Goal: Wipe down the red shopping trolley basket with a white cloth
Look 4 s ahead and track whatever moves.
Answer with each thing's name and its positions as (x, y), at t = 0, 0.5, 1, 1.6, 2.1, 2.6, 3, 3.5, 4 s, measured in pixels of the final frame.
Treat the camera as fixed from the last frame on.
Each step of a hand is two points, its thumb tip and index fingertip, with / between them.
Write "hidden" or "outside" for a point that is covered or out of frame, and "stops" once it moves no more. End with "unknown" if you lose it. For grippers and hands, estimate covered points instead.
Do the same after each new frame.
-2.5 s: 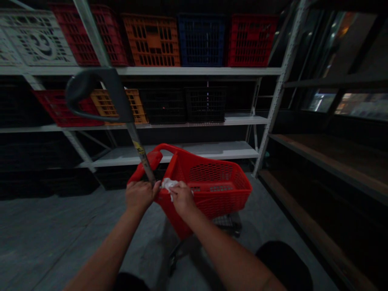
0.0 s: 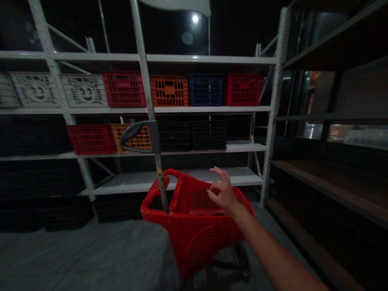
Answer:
white cloth: hidden hidden hidden (210, 277) (203, 275) (199, 237) (186, 214) (184, 213) (177, 210)
right hand: (209, 191)/(211, 193) (202, 190)/(203, 191) (202, 206)/(201, 208) (230, 255)/(221, 253) (211, 258)/(202, 250) (209, 243)/(199, 238) (196, 222)/(186, 214) (194, 225)/(184, 213) (184, 222)/(177, 210)

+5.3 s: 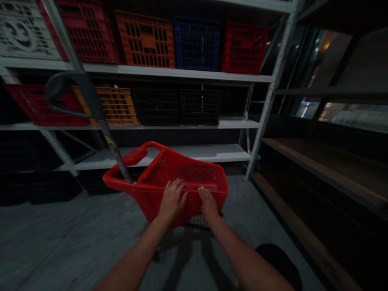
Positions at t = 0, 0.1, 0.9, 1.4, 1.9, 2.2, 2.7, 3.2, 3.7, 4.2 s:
red shopping trolley: (176, 189) (175, 190) (166, 197) (165, 200) (167, 197) (166, 198) (167, 194) stops
white cloth: (201, 189) (199, 191) (212, 205) (213, 214) (213, 211) (214, 198) (199, 221) (211, 195) (210, 192) (209, 202)
left hand: (184, 194)/(183, 185) (194, 195)/(193, 187) (180, 211)/(178, 209) (179, 215)/(176, 211) (181, 209)/(177, 206) (176, 211)/(170, 210) (194, 208)/(191, 205) (201, 222)/(192, 227) (196, 227)/(187, 234) (182, 239)/(173, 244)
right hand: (207, 200)/(199, 190) (205, 202)/(197, 192) (215, 206)/(212, 206) (214, 215)/(213, 215) (213, 213)/(212, 213) (215, 201)/(214, 201) (199, 225)/(197, 222) (211, 199)/(209, 198) (213, 193)/(211, 193) (211, 204)/(210, 202)

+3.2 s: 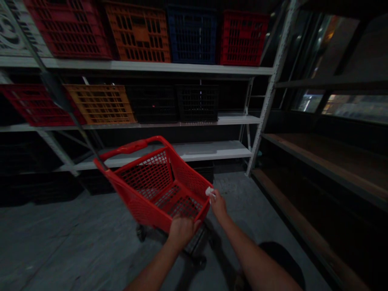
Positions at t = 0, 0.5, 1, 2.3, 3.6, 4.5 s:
red shopping trolley: (164, 192) (165, 191) (162, 193) (165, 201) (162, 204) (163, 204)
white cloth: (210, 192) (209, 189) (208, 199) (192, 211) (189, 220) (181, 218)
left hand: (200, 219)/(191, 224) (194, 225)/(186, 231) (180, 237)/(171, 241) (191, 240)/(183, 241) (183, 245)/(174, 247) (174, 251)/(168, 249)
right hand: (210, 197)/(208, 195) (212, 190)/(210, 190) (209, 201)/(208, 199) (194, 211)/(193, 210) (188, 229)/(186, 226) (183, 221)/(177, 220)

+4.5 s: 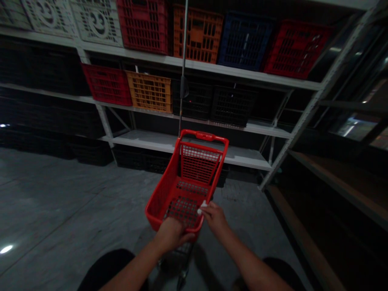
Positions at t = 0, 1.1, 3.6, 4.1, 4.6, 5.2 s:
red shopping trolley: (187, 190) (191, 190) (173, 195) (169, 187) stops
white cloth: (202, 208) (217, 178) (235, 167) (213, 172) (218, 172) (225, 180)
left hand: (193, 235)/(185, 231) (182, 221)/(174, 225) (150, 209)/(147, 215) (194, 185)/(188, 188) (192, 186)/(186, 189) (187, 186)/(182, 189)
right hand: (203, 211)/(198, 209) (216, 179)/(213, 178) (238, 169)/(234, 164) (213, 174)/(210, 176) (219, 175)/(214, 174) (225, 184)/(222, 184)

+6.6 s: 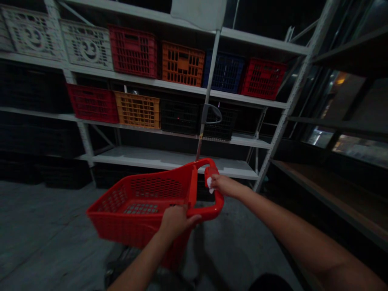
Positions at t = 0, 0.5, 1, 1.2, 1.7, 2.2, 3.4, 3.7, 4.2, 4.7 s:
red shopping trolley: (153, 209) (154, 211) (154, 212) (153, 211) (159, 208) (161, 204) (155, 198) (158, 194) (164, 189) (168, 191)
white cloth: (210, 184) (204, 187) (210, 185) (219, 185) (222, 207) (215, 173) (184, 184) (172, 193) (175, 186) (197, 177)
left hand: (198, 213)/(186, 210) (200, 215)/(187, 210) (203, 213)/(188, 207) (202, 211)/(188, 206) (197, 210)/(187, 202) (177, 210)/(174, 209) (181, 213)/(171, 211) (177, 208)/(167, 205) (173, 199)/(163, 201) (172, 198)/(165, 198)
right hand: (214, 189)/(213, 193) (209, 189)/(208, 193) (216, 186)/(214, 189) (222, 189)/(220, 190) (220, 211)/(220, 208) (215, 177)/(213, 176) (185, 185)/(183, 186) (173, 190)/(171, 193) (181, 189)/(175, 191) (198, 180)/(195, 179)

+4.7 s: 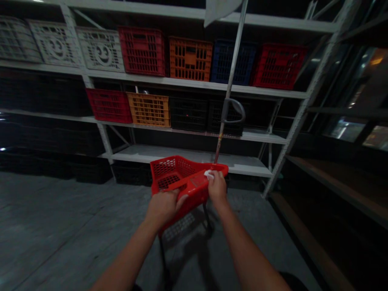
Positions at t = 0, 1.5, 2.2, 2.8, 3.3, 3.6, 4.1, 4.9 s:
red shopping trolley: (181, 188) (188, 188) (184, 189) (186, 190) (188, 190) stops
white cloth: (209, 175) (209, 172) (211, 177) (206, 178) (225, 178) (225, 183) (235, 186) (230, 184)
left hand: (185, 195)/(178, 194) (191, 186)/(176, 189) (176, 189)/(165, 188) (182, 189)/(171, 188) (183, 189)/(171, 187) (185, 188)/(172, 187) (187, 187)/(173, 187) (180, 186)/(168, 186)
right hand: (210, 178)/(207, 176) (209, 172)/(207, 173) (214, 177)/(212, 180) (207, 177)/(203, 178) (230, 185)/(224, 179) (223, 191)/(218, 187) (233, 189)/(233, 184) (230, 178)/(228, 177)

